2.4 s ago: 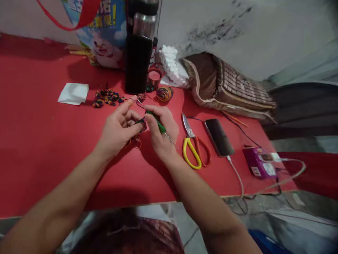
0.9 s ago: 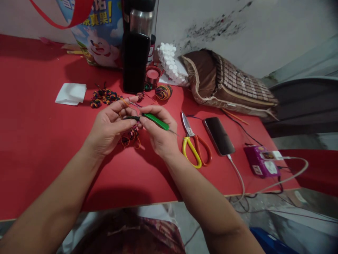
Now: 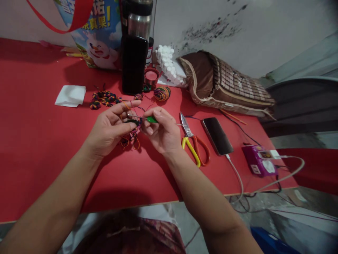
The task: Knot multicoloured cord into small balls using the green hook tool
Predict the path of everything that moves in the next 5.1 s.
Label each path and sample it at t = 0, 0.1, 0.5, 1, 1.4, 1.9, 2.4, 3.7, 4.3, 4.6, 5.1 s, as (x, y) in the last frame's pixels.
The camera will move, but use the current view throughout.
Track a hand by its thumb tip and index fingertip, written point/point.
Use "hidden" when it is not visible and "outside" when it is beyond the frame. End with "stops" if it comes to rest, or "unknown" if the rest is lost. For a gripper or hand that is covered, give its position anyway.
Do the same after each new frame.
green-handled hook tool: (157, 121) (158, 123) (163, 124) (166, 122) (166, 122) (165, 121) (164, 122) (146, 132) (148, 130) (148, 133) (149, 128)
multicoloured cord knotwork with trailing cord: (135, 123) (134, 124) (134, 124) (133, 120) (132, 119) (131, 117) (130, 117) (129, 120) (128, 116) (127, 116) (123, 113)
left hand: (141, 125)/(139, 103) (141, 126)/(139, 103) (139, 123)/(138, 102) (139, 119)/(135, 98) (138, 118)/(134, 98) (135, 117)/(132, 97) (137, 118)/(132, 99) (134, 121)/(132, 106) (137, 114)/(130, 93) (137, 116)/(126, 91) (129, 112)/(123, 88)
right hand: (152, 108)/(145, 115) (156, 106)/(147, 118) (163, 102)/(151, 122) (167, 99)/(154, 119) (167, 98)/(153, 117) (167, 99)/(152, 119) (162, 103)/(149, 117) (131, 128)/(127, 123) (133, 127)/(127, 119) (133, 127)/(125, 123) (136, 125)/(129, 119)

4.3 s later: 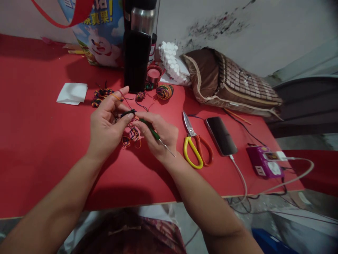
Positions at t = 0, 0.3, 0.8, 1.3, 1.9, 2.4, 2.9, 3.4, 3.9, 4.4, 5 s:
green-handled hook tool: (151, 128) (150, 132) (151, 126) (160, 122) (160, 121) (157, 115) stops
multicoloured cord knotwork with trailing cord: (129, 114) (129, 114) (124, 110) (127, 116) (131, 122) (132, 113) (133, 114) (134, 113) (136, 115) (136, 114) (136, 118)
left hand: (139, 112)/(132, 91) (139, 114)/(128, 88) (130, 110)/(125, 85) (130, 118)/(134, 96) (140, 121)/(137, 100) (139, 111)/(134, 97) (141, 116)/(131, 97) (140, 110)/(133, 96) (142, 111)/(134, 110) (142, 114)/(136, 101) (142, 114)/(136, 113)
right hand: (135, 125)/(129, 117) (135, 125)/(127, 121) (138, 123)/(131, 117) (144, 117)/(142, 118) (154, 114)/(149, 115) (152, 107)/(147, 108) (152, 105)/(146, 107) (150, 104)/(146, 108) (151, 104)/(146, 108) (150, 105)/(146, 109) (148, 106)/(145, 110)

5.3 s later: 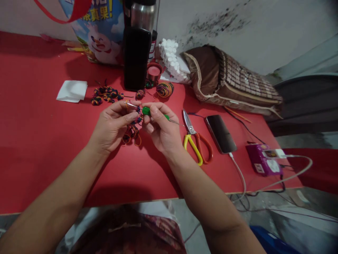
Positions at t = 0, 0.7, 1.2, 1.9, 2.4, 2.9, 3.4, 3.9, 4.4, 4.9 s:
green-handled hook tool: (156, 114) (155, 116) (155, 116) (152, 116) (154, 114) (158, 115) (161, 117) (163, 115) (164, 115) (166, 116)
multicoloured cord knotwork with trailing cord: (136, 116) (135, 116) (136, 113) (136, 114) (133, 113) (126, 111) (124, 115) (127, 113) (128, 114) (131, 115)
left hand: (144, 113)/(137, 105) (142, 114)/(134, 98) (140, 113)/(133, 96) (140, 113)/(134, 99) (136, 113)/(131, 94) (131, 113)/(129, 95) (123, 115)/(130, 99) (131, 114)/(131, 96) (134, 115)/(133, 97) (135, 117)/(134, 97)
right hand: (150, 103)/(146, 106) (149, 106)/(144, 109) (148, 105)/(144, 107) (145, 106)/(142, 105) (147, 105)/(143, 105) (151, 106)/(147, 106) (151, 107)/(148, 112) (155, 105)/(151, 109) (154, 108)/(151, 111) (156, 107)/(153, 112)

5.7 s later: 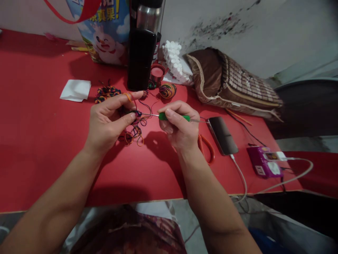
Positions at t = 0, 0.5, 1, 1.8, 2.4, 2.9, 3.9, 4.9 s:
green-handled hook tool: (174, 117) (171, 118) (172, 120) (162, 123) (167, 120) (171, 123) (164, 118) (170, 119)
multicoloured cord knotwork with trailing cord: (136, 114) (134, 111) (135, 111) (134, 108) (130, 119) (133, 121) (140, 116) (146, 121)
left hand: (139, 114)/(141, 97) (138, 112)/(135, 94) (137, 113)/(134, 103) (138, 107)/(133, 88) (134, 116)/(141, 97) (135, 117)/(142, 98) (146, 113)/(141, 93) (144, 106)/(145, 103)
right hand: (164, 106)/(161, 112) (161, 109)/(156, 111) (161, 110)/(157, 111) (150, 116)/(146, 113) (158, 115)/(154, 112) (160, 119)/(157, 115) (155, 111)/(150, 107) (151, 111)/(150, 110)

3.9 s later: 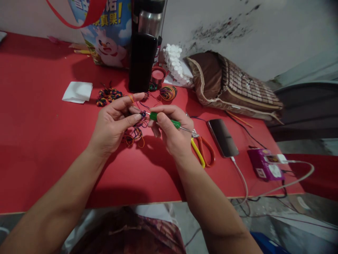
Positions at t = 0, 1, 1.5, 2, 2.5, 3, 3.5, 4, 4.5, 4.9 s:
green-handled hook tool: (165, 121) (170, 122) (176, 116) (178, 116) (167, 123) (173, 117) (161, 125) (160, 125) (162, 125) (166, 122)
multicoloured cord knotwork with trailing cord: (142, 118) (147, 123) (154, 119) (158, 122) (148, 131) (152, 124) (142, 133) (139, 135) (139, 131) (144, 119)
left hand: (147, 115)/(142, 95) (145, 108)/(146, 105) (142, 107)/(148, 109) (142, 104)/(148, 107) (132, 101)/(132, 110) (132, 96)/(147, 100) (131, 99)/(150, 103) (130, 102)/(134, 106) (131, 95)/(144, 101) (154, 116)/(147, 101)
right hand: (156, 114)/(151, 110) (152, 114)/(151, 112) (159, 109)/(158, 106) (161, 112)/(159, 108) (148, 122)/(149, 118) (155, 113)/(155, 108) (142, 123)/(141, 119) (139, 125)/(139, 122) (142, 120)/(142, 117) (150, 113)/(149, 110)

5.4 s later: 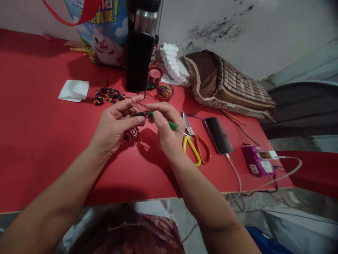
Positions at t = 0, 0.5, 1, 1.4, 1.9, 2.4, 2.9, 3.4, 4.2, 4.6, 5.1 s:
green-handled hook tool: (163, 121) (160, 117) (159, 119) (160, 119) (158, 117) (162, 115) (170, 117) (173, 117) (158, 121) (164, 112) (175, 111)
multicoloured cord knotwork with trailing cord: (142, 117) (139, 117) (139, 115) (137, 114) (138, 113) (134, 111) (131, 115) (132, 120) (138, 114) (140, 121) (142, 127)
left hand: (149, 116)/(143, 97) (147, 117)/(142, 98) (148, 114)/(142, 101) (145, 114)/(138, 96) (145, 115)/(140, 98) (142, 113)/(136, 94) (139, 118)/(139, 99) (141, 124)/(142, 106) (148, 115)/(141, 96) (152, 124)/(152, 107) (152, 132)/(157, 112)
right hand: (152, 110)/(145, 107) (152, 109)/(146, 105) (149, 110)/(143, 109) (150, 110)/(145, 109) (147, 114)/(142, 106) (152, 110)/(146, 106) (159, 111)/(153, 111) (165, 110)/(158, 113) (146, 114)/(142, 110) (171, 96)/(147, 112) (182, 90)/(157, 112)

